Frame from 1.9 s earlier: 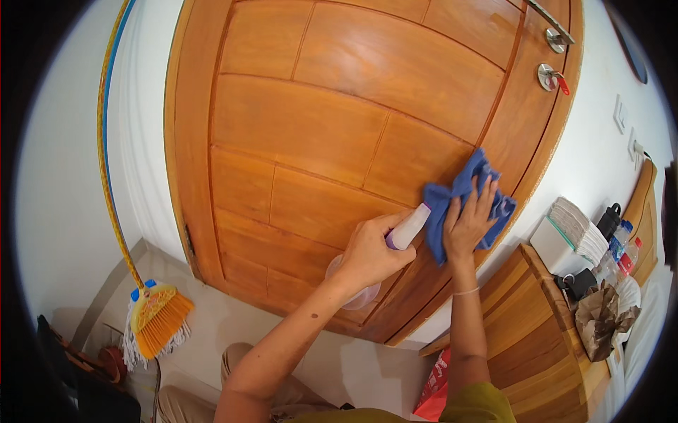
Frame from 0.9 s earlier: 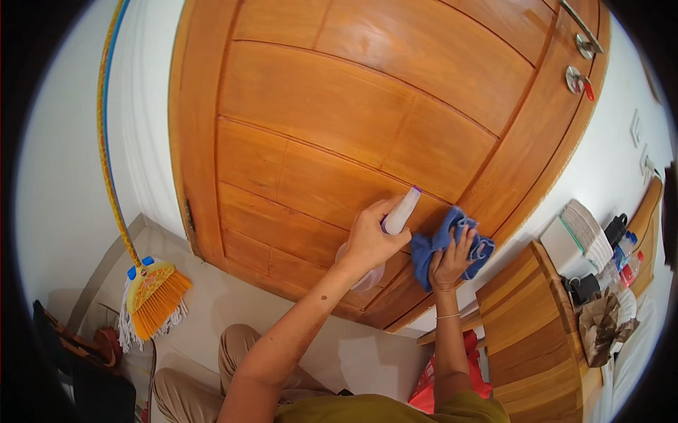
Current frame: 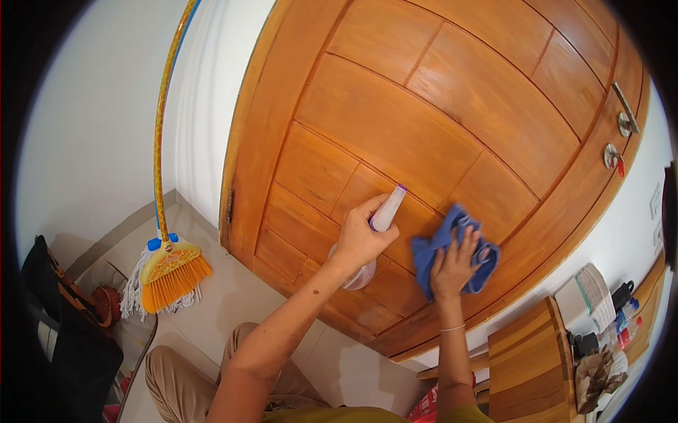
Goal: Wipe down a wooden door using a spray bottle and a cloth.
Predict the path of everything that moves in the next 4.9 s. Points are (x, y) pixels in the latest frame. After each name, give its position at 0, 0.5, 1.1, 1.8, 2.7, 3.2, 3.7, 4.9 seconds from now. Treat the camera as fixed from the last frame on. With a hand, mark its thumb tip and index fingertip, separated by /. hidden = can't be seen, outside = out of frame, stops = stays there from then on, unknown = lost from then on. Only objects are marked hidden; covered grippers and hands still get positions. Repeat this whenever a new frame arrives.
blue cloth: (454, 255) (463, 220) (473, 169) (471, 196) (439, 141) (342, 123) (319, 212) (304, 186)
clear spray bottle with purple nozzle: (368, 238) (363, 215) (365, 210) (351, 194) (299, 190) (297, 205) (287, 238) (275, 252)
left hand: (392, 225)/(390, 198) (386, 202)/(383, 174) (385, 191)/(385, 170) (372, 168)/(369, 153) (318, 162)/(316, 147) (313, 174)/(309, 160) (297, 208)/(293, 195) (285, 230)/(280, 211)

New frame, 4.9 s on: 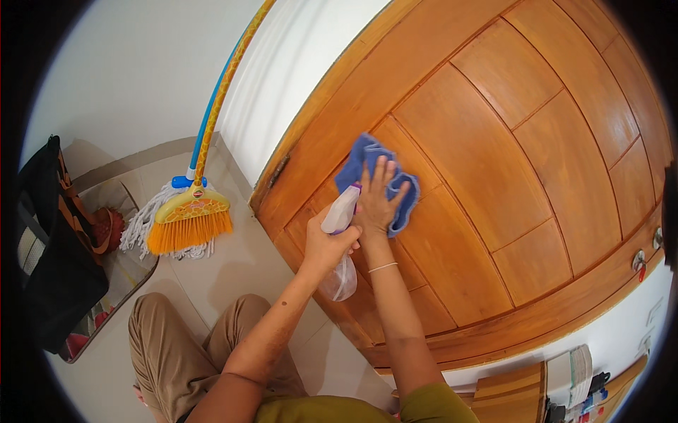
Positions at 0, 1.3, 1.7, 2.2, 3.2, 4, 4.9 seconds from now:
blue cloth: (376, 183) (416, 317) (475, 302) (436, 288) (404, 261) (437, 216) (481, 161)
clear spray bottle with purple nozzle: (338, 244) (389, 312) (385, 310) (379, 302) (350, 288) (338, 281) (343, 289)
left hand: (358, 227)/(356, 204) (413, 303)/(417, 278) (409, 301)/(414, 274) (403, 290)/(406, 267) (373, 273)/(374, 247) (360, 262)/(361, 239) (366, 270)/(367, 244)
right hand: (361, 184)/(373, 161) (402, 311)/(415, 303) (472, 288)/(494, 279) (424, 278)/(441, 267) (386, 259)/(395, 243) (427, 206)/(446, 188) (468, 149)/(476, 124)

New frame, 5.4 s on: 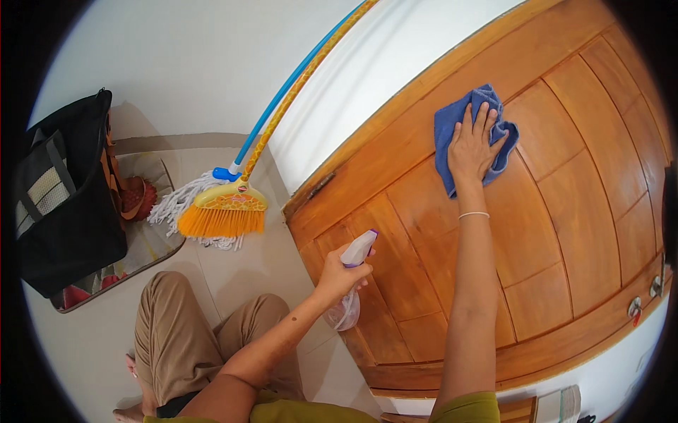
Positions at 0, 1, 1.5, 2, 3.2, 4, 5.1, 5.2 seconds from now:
blue cloth: (474, 140) (323, 239) (378, 310) (406, 294) (496, 325) (557, 332) (589, 339) (577, 344)
clear spray bottle with purple nozzle: (349, 280) (324, 259) (333, 271) (350, 288) (400, 333) (408, 346) (441, 358) (439, 362)
left hand: (369, 265)/(370, 245) (338, 248)/(338, 230) (352, 254)/(351, 234) (367, 275)/(367, 256) (417, 330)/(426, 309) (420, 345)/(435, 320) (451, 361)/(465, 338) (449, 364)/(463, 344)
right hand: (460, 123)/(471, 105) (318, 226)/(322, 211) (368, 316)/(372, 304) (393, 288)/(403, 277) (486, 308)/(508, 307) (557, 311)/(574, 313) (599, 321)/(610, 324) (585, 327)/(596, 330)

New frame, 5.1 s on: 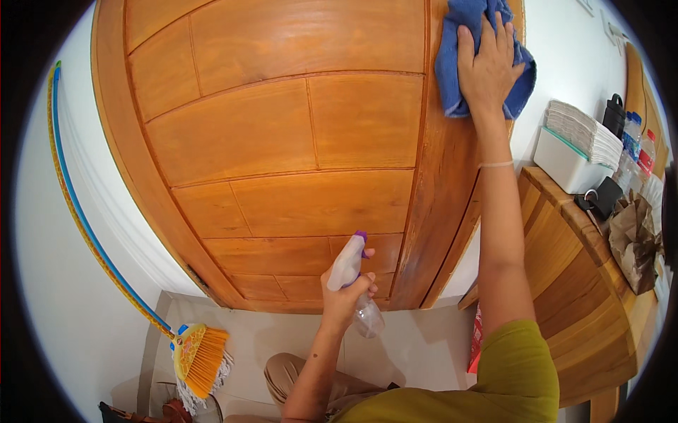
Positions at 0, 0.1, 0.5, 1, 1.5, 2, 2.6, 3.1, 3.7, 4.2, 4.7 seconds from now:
blue cloth: (484, 57) (480, 79) (445, 205) (461, 183) (424, 271) (421, 216) (394, 239) (388, 203) (375, 275) (374, 236) (362, 291)
clear spray bottle with purple nozzle: (356, 287) (364, 287) (369, 297) (366, 303) (374, 302) (340, 305) (328, 311) (317, 313) (314, 314) (296, 317) (298, 318)
left hand: (368, 277)/(357, 241) (376, 277)/(368, 244) (384, 287)/(377, 256) (380, 290)/(378, 265) (391, 291)/(390, 272) (354, 292)/(351, 272) (339, 295)/(334, 275) (327, 299)/(322, 278) (323, 298)/(318, 280) (301, 298)/(298, 281) (301, 301)/(296, 285)
right hand: (461, 30)/(480, 14) (458, 57)/(477, 41) (422, 208)/(435, 192) (439, 180)/(455, 162) (405, 275)/(413, 265) (398, 217)/(408, 197) (369, 243)/(383, 223) (360, 196)/(383, 169) (360, 287)/(357, 275) (360, 243)/(357, 225) (353, 307)/(340, 298)

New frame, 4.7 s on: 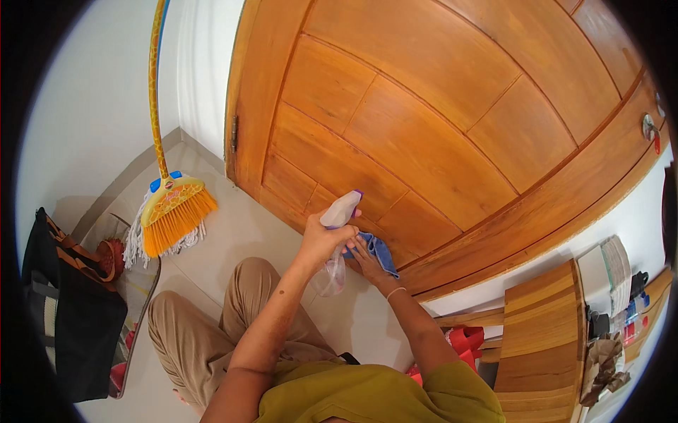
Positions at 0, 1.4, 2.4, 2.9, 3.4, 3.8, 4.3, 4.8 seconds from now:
blue cloth: (371, 253) (453, 205) (293, 138) (379, 205) (403, 172) (303, 153) (467, 96) (522, 98)
clear spray bottle with purple nozzle: (336, 241) (325, 242) (267, 216) (295, 228) (300, 229) (291, 226) (320, 221) (332, 216)
left hand: (354, 229)/(356, 210) (345, 220)/(346, 201) (276, 195)/(276, 175) (309, 204)/(310, 183) (315, 208)/(315, 186) (305, 207)/(305, 187) (340, 203)/(339, 164) (351, 203)/(349, 157)
right hand: (353, 261)/(349, 245) (433, 198)/(449, 177) (278, 150)/(274, 128) (367, 215)/(366, 195) (379, 169)/(397, 146) (295, 167)/(287, 144) (448, 87)/(460, 61) (505, 80)/(524, 62)

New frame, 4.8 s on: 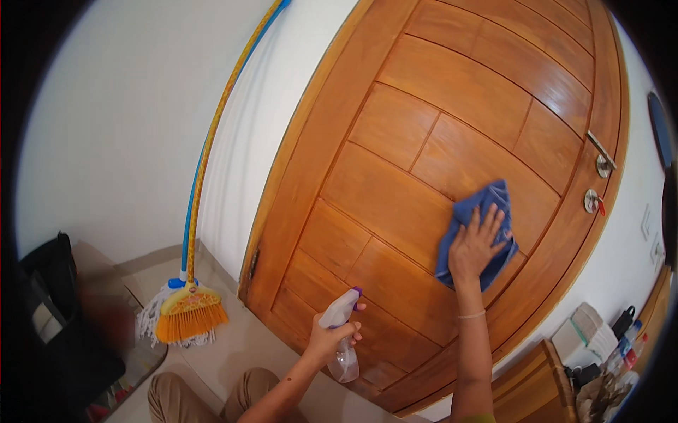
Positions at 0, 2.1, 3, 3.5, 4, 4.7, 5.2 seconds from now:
blue cloth: (478, 236) (460, 163) (567, 248) (549, 267) (543, 260) (505, 319) (552, 264)
clear spray bottle with purple nozzle: (341, 335) (353, 334) (383, 350) (399, 357) (397, 357) (378, 357) (394, 358)
left hand: (355, 327)/(354, 296) (366, 326)/(366, 300) (397, 350)/(401, 318) (413, 358)/(420, 334) (410, 358)/(415, 335) (392, 358)/(398, 327) (407, 360)/(414, 336)
right hand: (465, 226)/(478, 207) (441, 154)/(448, 133) (562, 236)/(574, 225) (542, 254)/(556, 242) (534, 245)/(553, 238) (495, 311)/(514, 305) (547, 248)/(565, 240)

